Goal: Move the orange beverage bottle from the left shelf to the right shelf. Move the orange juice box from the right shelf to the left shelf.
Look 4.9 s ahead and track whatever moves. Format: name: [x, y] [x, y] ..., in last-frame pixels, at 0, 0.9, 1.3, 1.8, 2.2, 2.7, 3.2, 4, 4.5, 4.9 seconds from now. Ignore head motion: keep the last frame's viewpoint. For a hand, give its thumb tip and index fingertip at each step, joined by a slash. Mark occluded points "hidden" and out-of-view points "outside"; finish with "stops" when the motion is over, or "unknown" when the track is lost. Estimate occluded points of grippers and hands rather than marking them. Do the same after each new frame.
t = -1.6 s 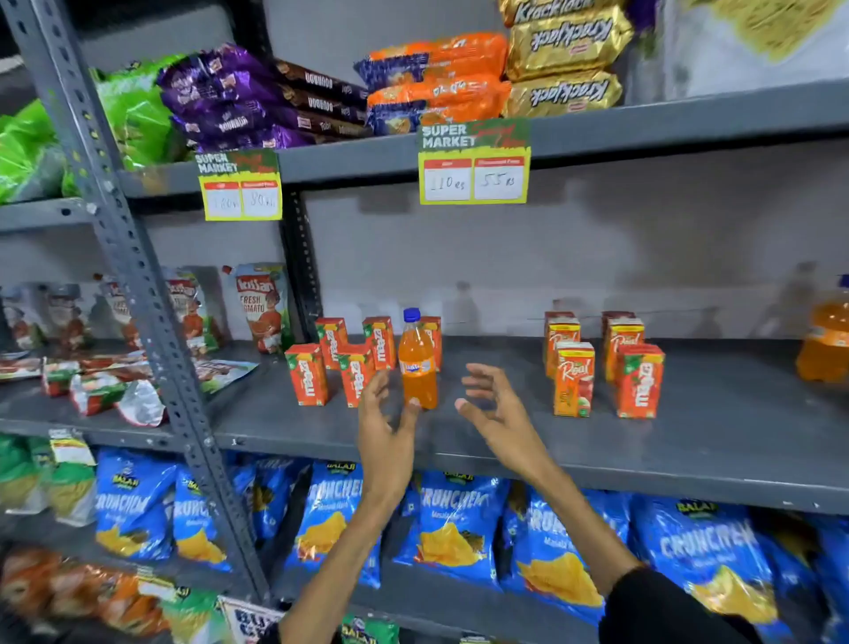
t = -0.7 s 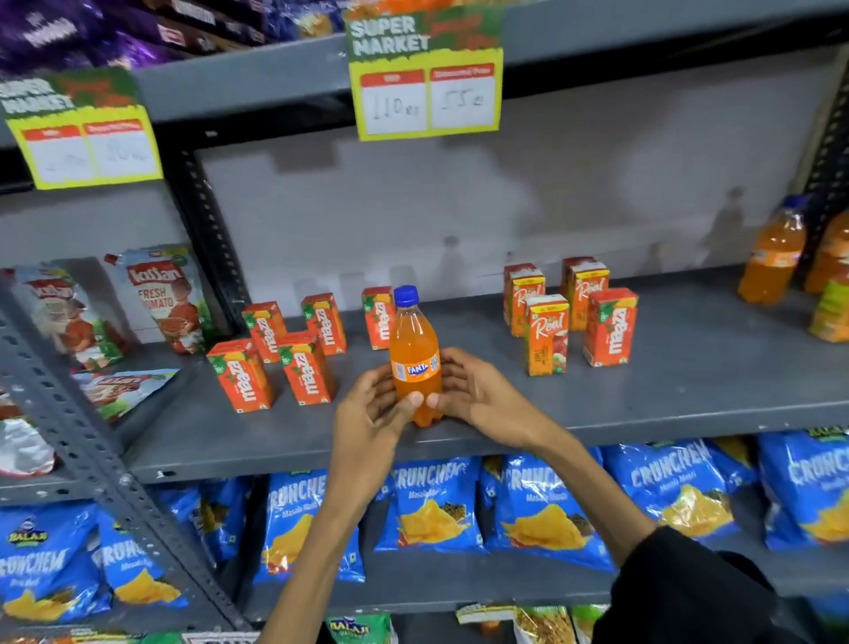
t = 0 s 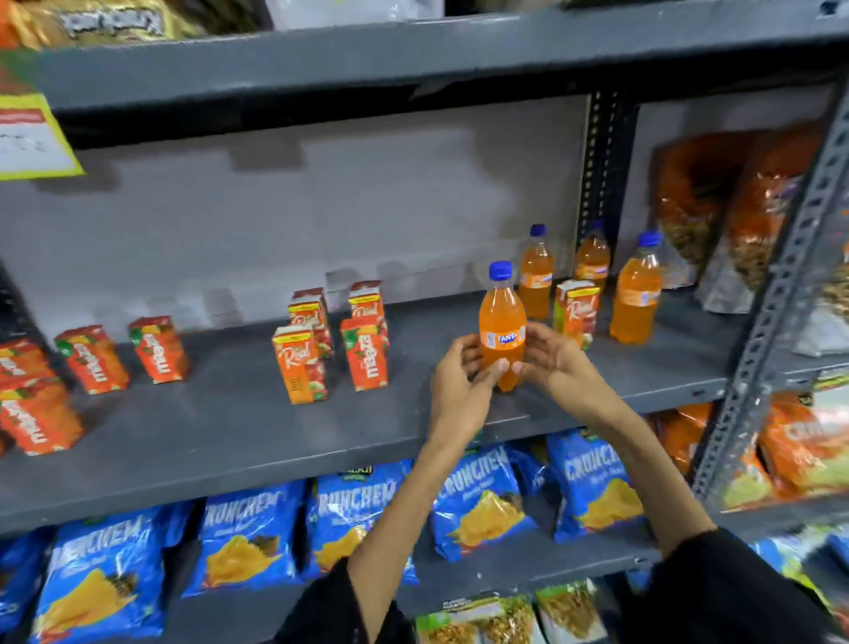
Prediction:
orange Fanta bottle: [501, 329] [527, 306] stops
orange Maaza juice box: [365, 353] [365, 353] [365, 353] [365, 349] [369, 368] [176, 403] [124, 398] stops
left hand: [500, 367]/[486, 341] [517, 342]/[500, 318] [395, 364]/[386, 352] [365, 377]/[359, 344] [361, 382]/[346, 349] [158, 428]/[141, 393] [105, 419]/[105, 387] [129, 450]/[120, 431] [498, 380]/[501, 365] [594, 336]/[567, 311]
right hand: [515, 373]/[505, 337] [539, 361]/[531, 326] [429, 368]/[424, 340] [373, 374]/[378, 344] [373, 385]/[372, 357] [179, 429]/[180, 395] [128, 418]/[141, 389] [214, 423]/[212, 403] [538, 354]/[536, 345] [594, 338]/[590, 308]

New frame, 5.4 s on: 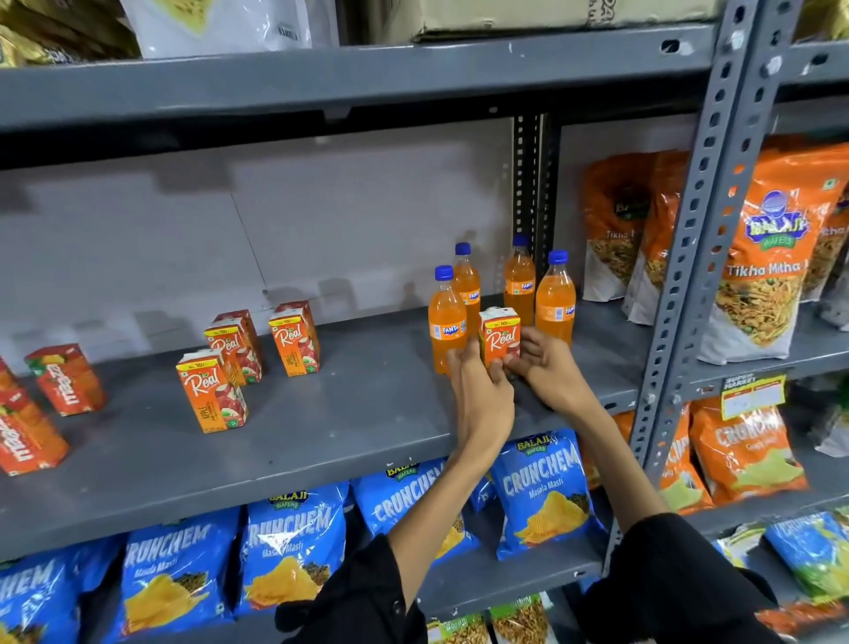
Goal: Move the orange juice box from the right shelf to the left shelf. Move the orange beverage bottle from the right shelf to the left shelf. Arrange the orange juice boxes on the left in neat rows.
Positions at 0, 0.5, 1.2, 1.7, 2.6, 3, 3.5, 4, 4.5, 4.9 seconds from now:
orange Fanta bottle: [447, 323] [447, 323] [447, 323] [447, 323] [484, 319] stops
orange Real juice box: [500, 339] [401, 361] [292, 373] stops
left hand: [500, 359]/[482, 334] [387, 379]/[374, 352] [290, 392]/[276, 368] [412, 362]/[396, 337] [481, 353]/[462, 323] [384, 400]/[372, 368] outside outside outside outside
right hand: [506, 363]/[506, 335] [399, 382]/[402, 348] [296, 391]/[311, 361] [472, 334]/[482, 301] [484, 352]/[484, 320] [408, 389]/[426, 342] [31, 472]/[71, 421] outside/[61, 431] outside/[51, 432] outside/[41, 437]

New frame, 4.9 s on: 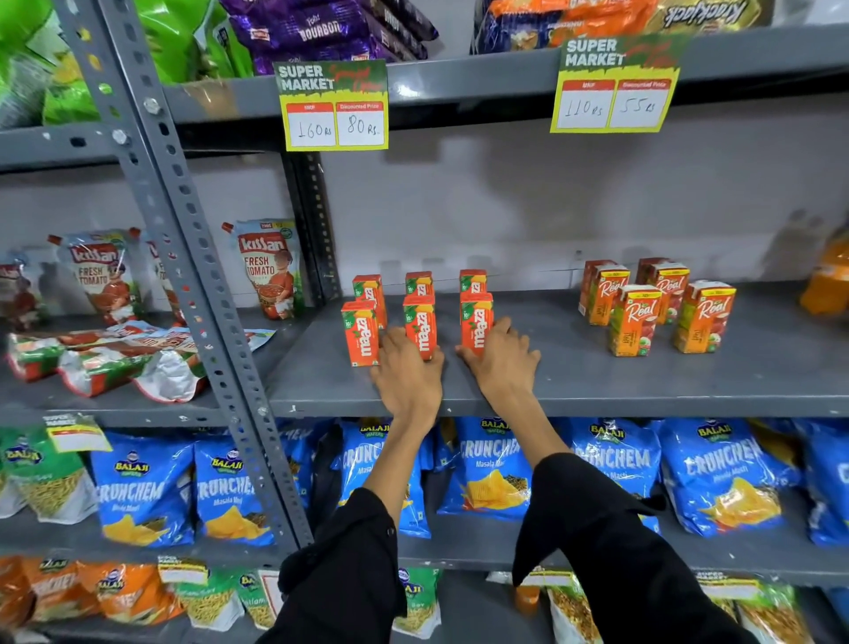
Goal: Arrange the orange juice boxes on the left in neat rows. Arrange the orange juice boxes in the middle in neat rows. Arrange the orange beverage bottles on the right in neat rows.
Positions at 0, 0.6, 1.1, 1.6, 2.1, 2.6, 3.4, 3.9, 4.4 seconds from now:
left hand: [436, 348]/[405, 337] [474, 378]/[445, 367] [676, 354]/[618, 331] [656, 348]/[623, 333] [662, 345]/[624, 328] [663, 346]/[622, 332] outside stops
right hand: [458, 349]/[497, 335] [526, 361]/[544, 347] [689, 352]/[742, 335] [672, 347]/[719, 331] [673, 345]/[713, 329] [676, 345]/[714, 331] outside outside outside

